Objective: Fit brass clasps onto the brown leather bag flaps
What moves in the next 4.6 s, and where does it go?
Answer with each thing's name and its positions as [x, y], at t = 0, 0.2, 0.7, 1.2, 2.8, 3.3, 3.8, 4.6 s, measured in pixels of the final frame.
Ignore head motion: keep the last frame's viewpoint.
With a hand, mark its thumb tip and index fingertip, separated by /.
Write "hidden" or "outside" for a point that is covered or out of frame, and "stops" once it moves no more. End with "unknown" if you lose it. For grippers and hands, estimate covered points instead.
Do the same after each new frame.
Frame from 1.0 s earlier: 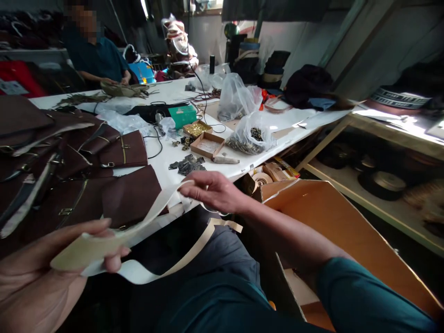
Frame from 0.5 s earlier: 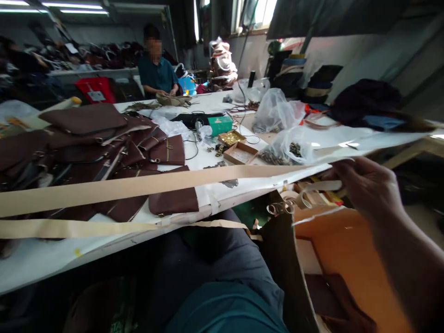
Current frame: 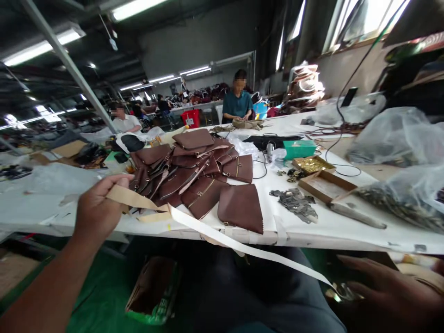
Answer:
beige backing paper strip: [139, 202] [161, 218] [162, 227] [176, 238] [209, 246] [146, 273] [153, 278] [163, 286]
white double-sided tape strip: [243, 248] [228, 262] [218, 264] [222, 261] [226, 268] [240, 267] [237, 269] [267, 271]
left hand: [127, 180]/[130, 177] [153, 189]/[156, 185] [148, 206]/[154, 201] [172, 245]/[170, 227] [205, 252]/[210, 260] [93, 248]/[89, 251] unknown
right hand: [323, 269]/[317, 252] [244, 241]/[236, 220] [196, 245]/[182, 246] [200, 234]/[203, 230] [203, 244]/[207, 248] [226, 240]/[225, 231] [223, 242]/[226, 241] [252, 238]/[253, 245]

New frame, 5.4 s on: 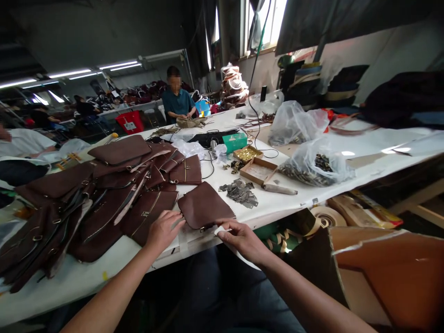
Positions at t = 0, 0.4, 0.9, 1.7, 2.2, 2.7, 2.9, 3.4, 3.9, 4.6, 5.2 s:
white double-sided tape strip: [242, 258] [229, 234] [220, 218] [228, 241] [209, 264] [232, 242] [213, 220] [199, 252] [247, 254] [244, 248] [247, 248]
brown leather bag: [205, 205] [212, 203] [214, 203] [182, 193] [178, 244] [190, 234] [191, 253] [187, 275] [183, 286] [181, 283] [180, 283]
left hand: [182, 220]/[184, 218] [184, 218]/[192, 214] [189, 208]/[194, 208] [172, 203]/[170, 205] [173, 243]/[172, 228] [188, 223]/[179, 224] [195, 230]/[186, 233] [191, 253]/[191, 252] [189, 265]/[191, 260] [187, 252]/[186, 255] [193, 252]/[186, 252]
right hand: [220, 233]/[220, 238] [218, 220]/[217, 226] [218, 217]/[216, 222] [213, 221]/[209, 222] [190, 246]/[188, 245] [213, 217]/[211, 221] [211, 225]/[208, 217] [203, 248]/[200, 248] [193, 257]/[196, 255] [192, 252]/[190, 247] [194, 249]/[197, 244]

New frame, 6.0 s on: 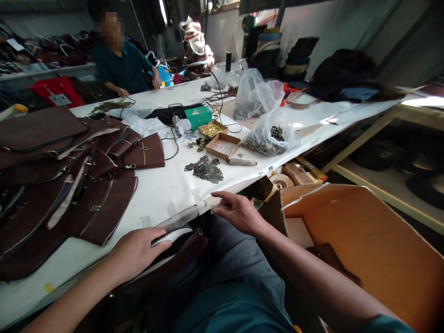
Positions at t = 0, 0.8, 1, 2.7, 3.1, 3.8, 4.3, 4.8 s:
white double-sided tape strip: [214, 203] [229, 205] [226, 217] [257, 222] [243, 218] [223, 217] [231, 216] [225, 214]
brown leather bag: [173, 261] [197, 251] [193, 259] [324, 263] [324, 263] [324, 263] [324, 263] hidden
left hand: [168, 239]/[167, 242] [201, 229]/[192, 242] [195, 240]/[185, 253] [259, 211]/[256, 203] [231, 223]/[232, 218] [217, 209]/[220, 220] [200, 220]/[204, 221] [114, 222]/[106, 216]
right hand: [213, 212]/[211, 207] [228, 195]/[229, 206] [227, 208]/[226, 209] unknown

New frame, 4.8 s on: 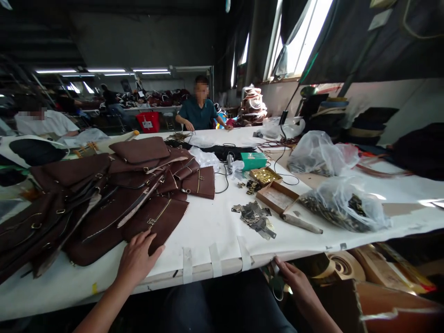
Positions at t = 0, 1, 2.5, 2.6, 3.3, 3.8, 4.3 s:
white double-sided tape strip: [276, 290] [273, 266] stops
brown leather bag with zipper: [157, 220] [205, 244] [208, 235] [208, 235] [208, 235] [208, 235] [200, 246]
brass clasp: hidden [239, 180] [199, 247] [197, 247] [200, 257] [206, 263] [204, 224]
left hand: [160, 244]/[154, 234] [185, 268]/[192, 261] [194, 244]/[194, 240] [194, 245]/[193, 238] [192, 266]/[193, 240] [203, 272]/[205, 254] [193, 227]/[188, 219]
right hand: [276, 258]/[276, 270] [236, 186]/[237, 184] [197, 266]/[204, 259] [196, 265]/[204, 256] [200, 264]/[204, 266] [203, 273]/[210, 273] [202, 225]/[205, 227]

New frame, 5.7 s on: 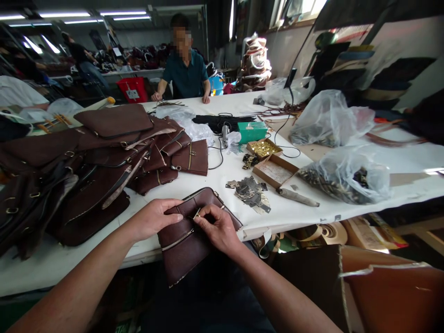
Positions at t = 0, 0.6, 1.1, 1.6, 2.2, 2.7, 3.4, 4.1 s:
brown leather bag with zipper: [193, 238] [190, 246] [193, 262] [188, 264] [191, 264] [186, 273] [188, 272] [192, 267]
brass clasp: [198, 215] [201, 227] [200, 232] [204, 232] [207, 231] [206, 234] [206, 231] [203, 235]
left hand: [186, 217]/[192, 205] [188, 229]/[197, 211] [189, 240]/[201, 224] [191, 243]/[202, 231] [194, 240]/[204, 237] [190, 245]/[197, 235] [192, 243]/[199, 241] [192, 241]/[203, 228]
right hand: [195, 217]/[199, 220] [199, 229]/[205, 234] [199, 236]/[205, 238] [201, 237]/[206, 236] [205, 235]/[210, 234] [204, 242]/[209, 240] [203, 237]/[210, 237] [199, 238]/[207, 239]

